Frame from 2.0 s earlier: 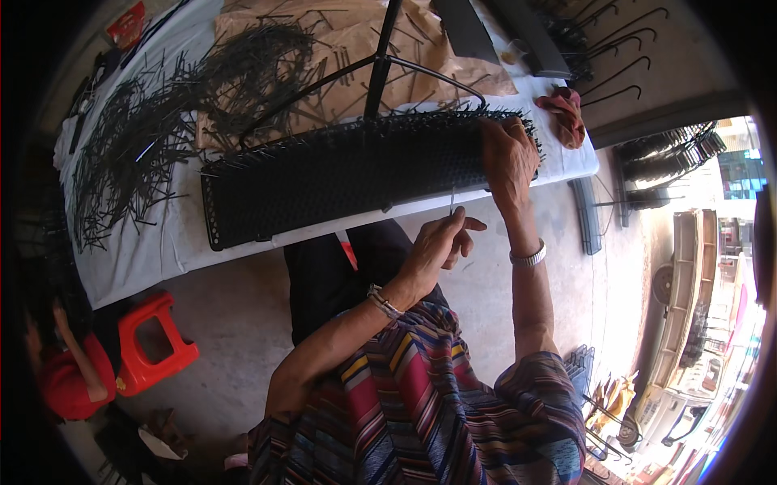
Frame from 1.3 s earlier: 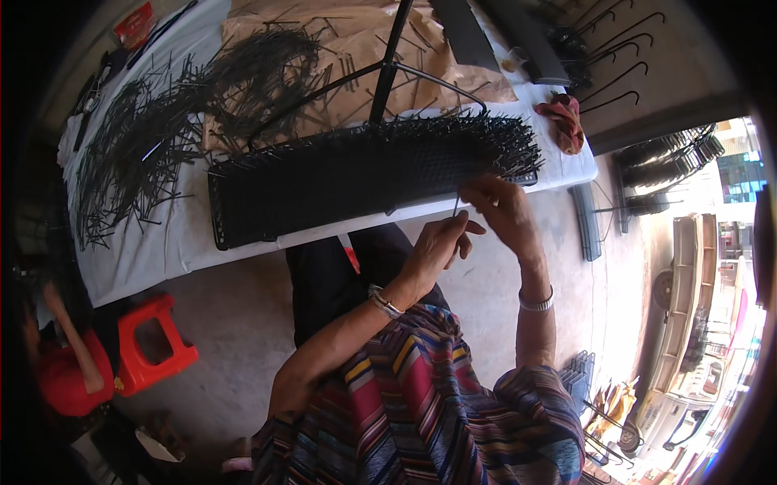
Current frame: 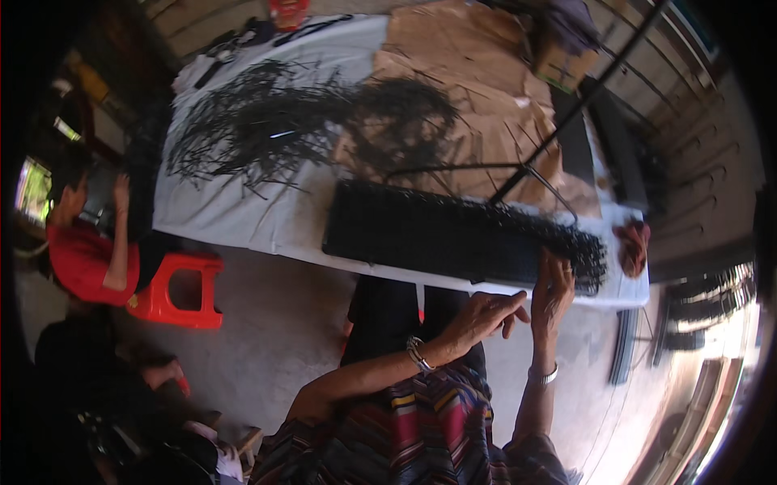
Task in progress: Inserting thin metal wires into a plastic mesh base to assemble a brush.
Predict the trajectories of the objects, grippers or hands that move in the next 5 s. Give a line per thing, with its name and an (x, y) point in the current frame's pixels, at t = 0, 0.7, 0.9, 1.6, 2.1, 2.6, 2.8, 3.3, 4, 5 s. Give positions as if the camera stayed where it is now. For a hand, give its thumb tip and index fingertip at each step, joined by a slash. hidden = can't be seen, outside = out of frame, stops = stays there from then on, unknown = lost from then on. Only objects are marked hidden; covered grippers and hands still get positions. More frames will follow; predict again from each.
bundle of thin metal wires: hidden hidden hidden hidden (409, 153) (407, 147) (401, 140) (380, 135) (363, 107) (365, 123)
left hand: (519, 295)/(521, 321) (327, 164)/(335, 174) (351, 174)/(342, 196) (374, 155)/(375, 166) (377, 158)/(379, 168) (389, 134)/(395, 150) (380, 126)/(388, 141) (387, 116)/(390, 124) (355, 88)/(362, 90) (338, 103)/(345, 109)
right hand: (543, 261)/(544, 250) (381, 89)/(385, 84) (396, 92)/(407, 85) (405, 104)/(407, 106) (410, 126)/(420, 129) (401, 134)/(419, 140) (396, 145)/(407, 145) (389, 134)/(390, 133) (383, 144)/(396, 88) (396, 140)/(398, 116)

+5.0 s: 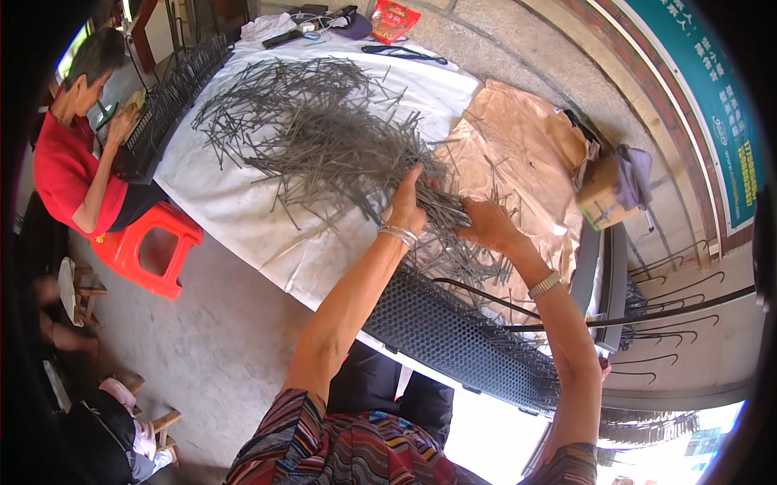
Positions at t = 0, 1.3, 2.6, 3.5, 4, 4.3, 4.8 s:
bundle of thin metal wires: (439, 205) (394, 182) (397, 197) (365, 184) (367, 210) stops
left hand: (417, 164)/(420, 174) (406, 198)/(396, 184) (408, 213)/(400, 218) (378, 210)/(372, 202) (381, 218)/(373, 198) (382, 215)/(373, 202) (389, 221)/(379, 215)
right hand: (456, 233)/(466, 208) (400, 175)/(402, 170) (476, 127)/(455, 137) (344, 192)/(379, 151) (356, 188)/(362, 179) (364, 176)/(360, 184) (387, 157)/(372, 170)

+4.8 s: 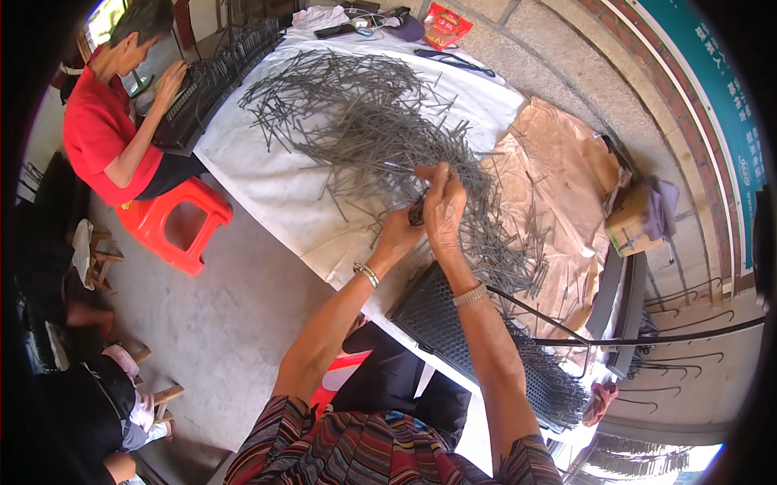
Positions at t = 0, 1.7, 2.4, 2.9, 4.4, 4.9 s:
bundle of thin metal wires: (418, 209) (383, 219) (366, 244) (380, 240) (398, 217) (420, 210)
left hand: (435, 223)/(425, 217) (384, 187)/(387, 202) (360, 218)/(370, 226) (375, 215)/(381, 221) (395, 185)/(400, 192) (409, 179)/(412, 176)
right hand: (447, 162)/(427, 172) (409, 218)/(430, 193) (390, 244)/(412, 205) (398, 232)/(406, 222) (421, 187)/(417, 187) (447, 186)/(422, 197)

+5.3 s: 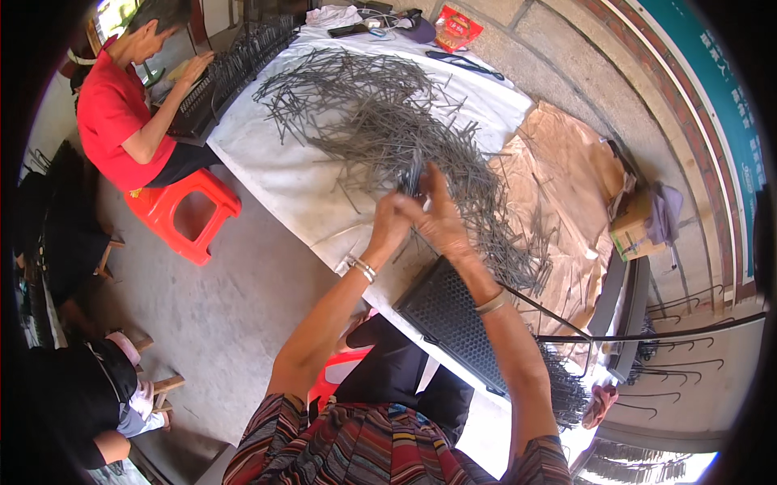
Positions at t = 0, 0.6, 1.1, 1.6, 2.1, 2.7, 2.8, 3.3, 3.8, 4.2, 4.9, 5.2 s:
bundle of thin metal wires: (413, 183) (388, 227) (396, 224) (385, 224) (367, 224) (450, 306) (466, 332) (499, 407) (513, 427) (507, 408) stops
left hand: (418, 199)/(417, 195) (408, 227)/(402, 220) (398, 237)/(396, 227) (445, 280)/(452, 277) (387, 237)/(403, 240) (470, 304)/(463, 319) (476, 336)/(468, 349) (506, 406)/(501, 413) (512, 443)/(508, 442) (514, 422)/(508, 424) (509, 430)/(502, 432) (511, 425)/(505, 425)
right hand: (402, 194)/(433, 166) (398, 203)/(393, 209) (385, 226)/(388, 217) (351, 220)/(383, 208) (386, 235)/(415, 212) (485, 299)/(482, 271) (498, 319)/(482, 283) (528, 372)/(514, 360) (555, 410)/(541, 392) (553, 430)/(541, 417) (539, 423)/(533, 415) (538, 425)/(535, 422)

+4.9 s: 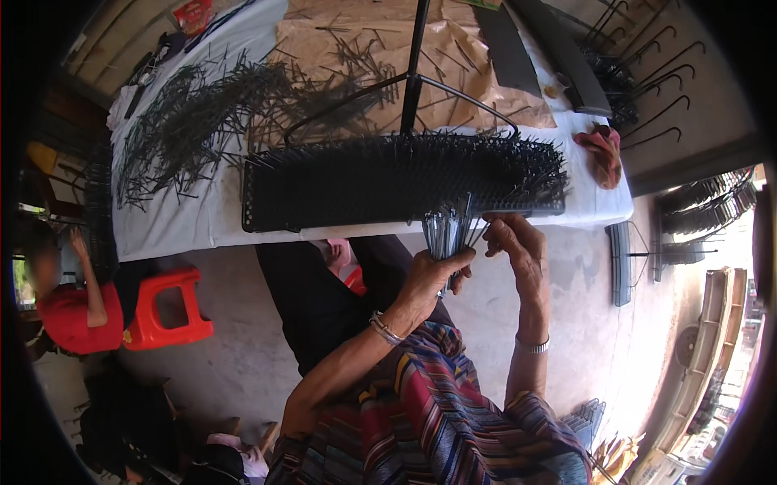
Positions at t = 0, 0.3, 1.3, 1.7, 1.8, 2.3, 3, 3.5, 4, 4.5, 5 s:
bundle of thin metal wires: (447, 240) (442, 238) (431, 223) (436, 228) (434, 228) (432, 226) (433, 229) stops
left hand: (472, 254)/(471, 261) (468, 248)/(468, 251) (455, 232)/(457, 234) (460, 237)/(463, 239) (457, 235)/(460, 238) (453, 235)/(456, 241) (456, 239)/(460, 245) (459, 238)/(460, 239) (453, 234)/(454, 239) (458, 240)/(462, 243) (463, 242)/(464, 246)
right hand: (497, 222)/(489, 217) (500, 225)/(496, 223) (505, 164)/(504, 151) (476, 211)/(475, 211) (478, 212)/(477, 211) (528, 160)/(527, 155) (513, 163)/(511, 156) (513, 201)/(513, 199) (525, 157)/(530, 155) (524, 156)/(525, 154) (509, 179)/(503, 173)

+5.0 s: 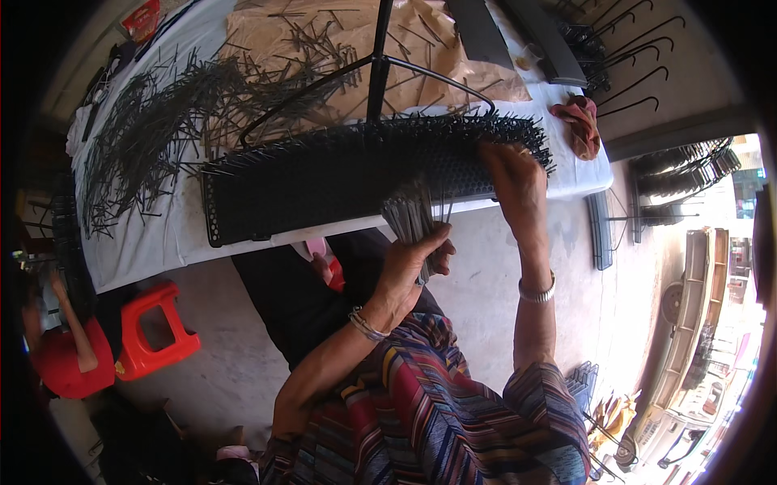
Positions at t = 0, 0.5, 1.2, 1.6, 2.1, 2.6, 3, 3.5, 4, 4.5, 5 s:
bundle of thin metal wires: (414, 224) (415, 220) (420, 225) (426, 226) (420, 221) (424, 224) (425, 226) (426, 228) (425, 225) (433, 224) (421, 219)
right hand: (493, 161)/(486, 154) (524, 157)/(523, 154) (500, 149)/(500, 141) (475, 201)/(469, 197) (526, 151)/(527, 146) (517, 147)/(514, 140) (510, 139)/(509, 136) (505, 152)/(506, 148) (505, 149)/(508, 148) (479, 201)/(477, 200) (530, 157)/(534, 154)

